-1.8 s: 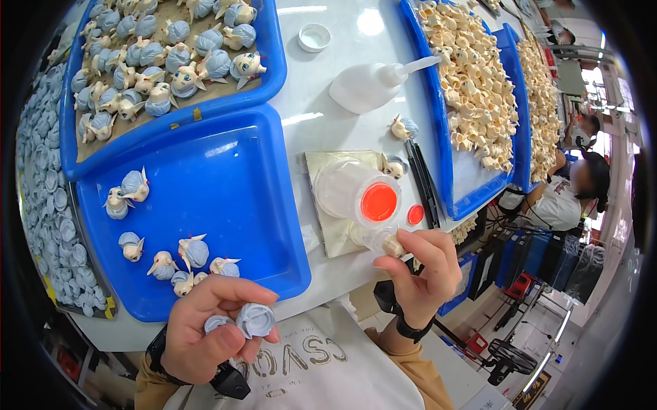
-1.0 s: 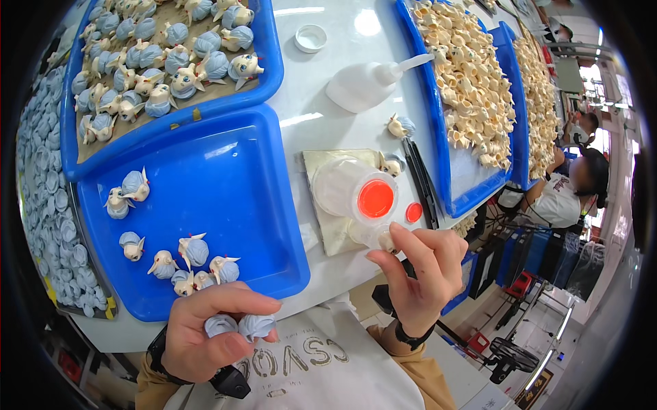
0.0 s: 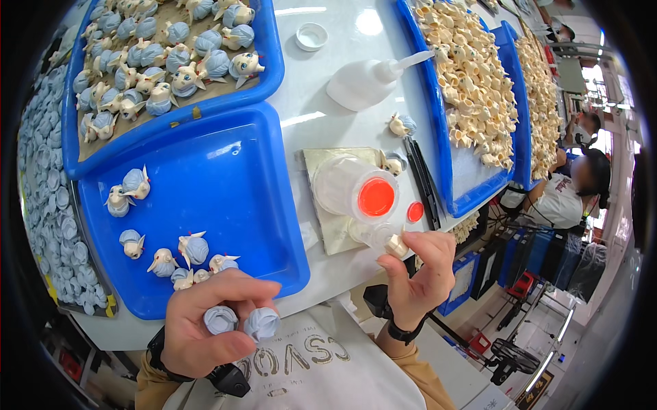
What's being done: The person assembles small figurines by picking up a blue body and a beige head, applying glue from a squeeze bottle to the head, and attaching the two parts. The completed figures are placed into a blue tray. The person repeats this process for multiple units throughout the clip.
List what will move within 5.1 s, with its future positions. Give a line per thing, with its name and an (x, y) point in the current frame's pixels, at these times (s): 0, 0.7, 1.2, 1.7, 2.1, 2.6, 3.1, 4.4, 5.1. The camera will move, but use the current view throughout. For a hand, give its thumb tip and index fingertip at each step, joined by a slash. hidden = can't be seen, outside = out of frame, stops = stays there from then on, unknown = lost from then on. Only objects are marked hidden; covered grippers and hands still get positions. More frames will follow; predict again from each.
light blue figurine shell piece: (261, 323) (272, 330) (274, 352) (236, 274) (270, 328) (252, 338) (242, 227) stops
beige figurine head: (396, 246) (291, 334) (254, 309) (219, 280) (287, 317) (272, 329) (248, 240) stops
light blue figurine shell piece: (220, 320) (228, 321) (231, 343) (167, 296) (239, 325) (227, 331) (204, 324) (272, 327) (264, 323)
beige figurine head: hidden hidden hidden hidden hidden hidden hidden (377, 339) (395, 242)
left hand: (254, 340)/(269, 294) (274, 350)/(273, 308) (270, 339)/(246, 288) (162, 314)/(170, 252) (283, 350)/(281, 303) (263, 364)/(271, 313) (242, 321)/(220, 260) (274, 348)/(282, 302) (261, 343)/(267, 298)
right hand: (374, 256)/(409, 238) (278, 346)/(292, 317) (272, 334)/(291, 319) (239, 283)/(252, 256) (304, 330)/(280, 276) (375, 351)/(304, 300) (515, 193)/(509, 188) (351, 354)/(374, 327) (383, 253)/(408, 234)

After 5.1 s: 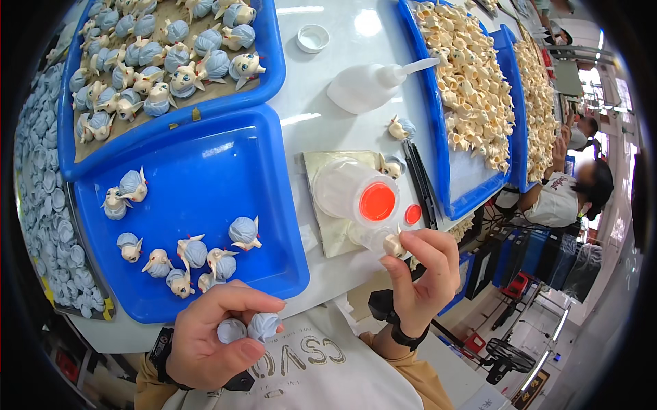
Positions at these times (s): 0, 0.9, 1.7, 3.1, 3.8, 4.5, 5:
light blue figurine shell piece: (264, 326) (264, 328) (266, 326) (285, 333) (239, 277) stops
beige figurine head: (394, 245) (386, 245) (394, 248) (291, 340) (239, 288) stops
left hand: (263, 346)/(268, 302) (263, 350)/(268, 305) (264, 347)/(269, 303) (282, 355)/(274, 324) (244, 323)/(235, 309) (342, 261)/(349, 246) (340, 255)/(350, 249)
right hand: (382, 255)/(407, 237) (378, 257)/(398, 237) (378, 258)/(407, 244) (290, 347)/(297, 321) (258, 315)/(258, 282) (371, 260)/(397, 223) (366, 258)/(383, 226)

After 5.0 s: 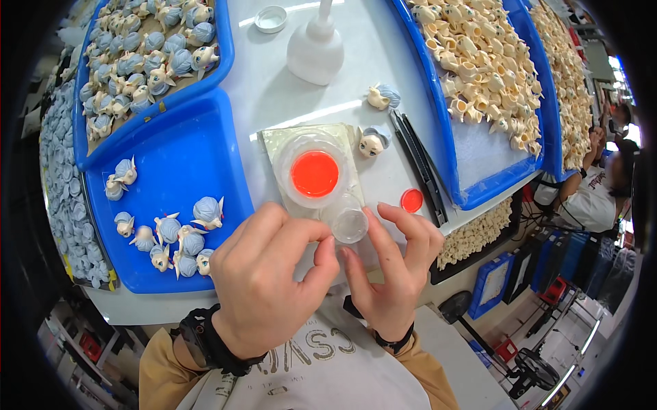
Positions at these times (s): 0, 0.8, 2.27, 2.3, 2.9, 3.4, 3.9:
light blue figurine shell piece: hidden hidden hidden hidden hidden (227, 309) (212, 317)
left hand: (312, 243)/(317, 237) (313, 240)/(315, 236) (315, 245)/(315, 232) (316, 244)/(315, 232) (317, 241)/(321, 241) (248, 318)/(250, 290) (250, 342)/(231, 309)

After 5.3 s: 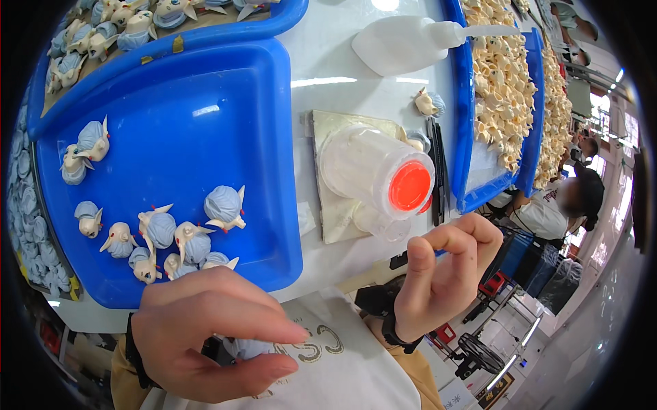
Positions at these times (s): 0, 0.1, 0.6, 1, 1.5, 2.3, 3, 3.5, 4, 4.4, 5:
light blue figurine shell piece: (249, 347) (248, 348) (247, 348) (247, 347) (247, 346) (249, 345) (227, 342) (197, 324) (254, 321) (280, 336) hidden
beige figurine head: hidden hidden hidden hidden hidden hidden hidden hidden hidden (528, 277) (295, 368)
right hand: (395, 241)/(418, 245) (390, 255)/(416, 248) (393, 259)/(402, 238) (395, 255)/(404, 240) (395, 250)/(403, 239) (418, 254)/(431, 244) (428, 291)/(437, 287) (352, 303)/(364, 292) (489, 156)/(498, 150) (530, 270)/(537, 261) (291, 379)/(303, 360)

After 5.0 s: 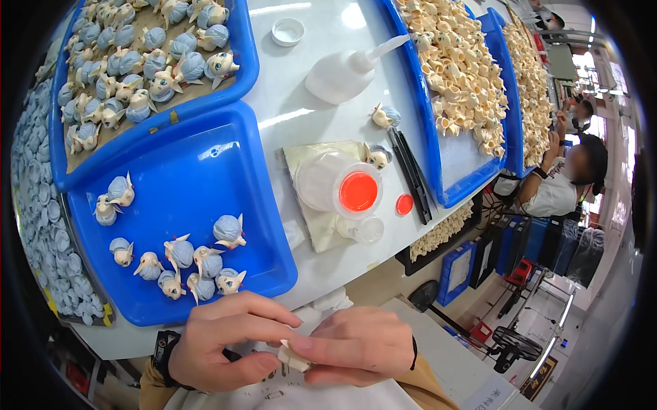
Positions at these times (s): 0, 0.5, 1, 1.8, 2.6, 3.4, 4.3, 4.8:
beige figurine head: (295, 356) (331, 329) (382, 236) (375, 235) (388, 239) (386, 239) (382, 238) (388, 240)
left hand: (279, 354)/(291, 337) (278, 341)/(294, 320) (261, 339)/(257, 290) (264, 341)/(260, 294) (261, 339)/(258, 291) (264, 339)/(259, 292) (265, 343)/(260, 298) (268, 342)/(263, 297)
right hand: (294, 368)/(299, 345) (351, 333)/(349, 319) (393, 253)/(390, 220) (382, 254)/(379, 224) (385, 249)/(395, 227) (391, 251)/(394, 225) (385, 263)/(375, 235) (389, 253)/(380, 244)

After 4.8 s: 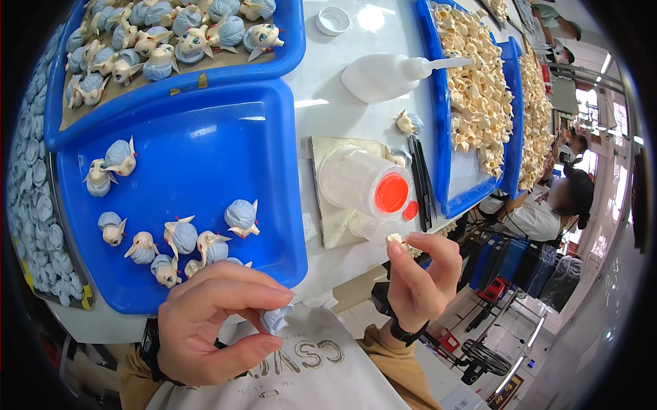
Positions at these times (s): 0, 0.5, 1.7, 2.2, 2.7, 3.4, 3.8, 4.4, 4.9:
light blue figurine shell piece: (274, 319) (277, 318) (274, 315) (289, 321) (289, 338) (286, 332) (268, 338) (131, 186) (131, 186)
beige figurine head: (396, 243) (395, 240) (398, 238) (342, 348) (317, 345) (302, 334) (269, 351) (122, 207) (122, 207)
left hand: (276, 341)/(277, 293) (277, 339)/(278, 291) (274, 336)/(276, 289) (285, 346)/(282, 295) (295, 365)/(292, 312) (300, 356)/(292, 312) (300, 356)/(291, 307) (152, 308)/(97, 237) unknown
right hand: (393, 255)/(392, 246) (385, 253)/(406, 230) (400, 229)/(407, 242) (325, 347)/(346, 330) (312, 347)/(339, 322) (306, 333)/(316, 318) (289, 333)/(286, 330) (294, 323)/(288, 313) (301, 331)/(299, 329)

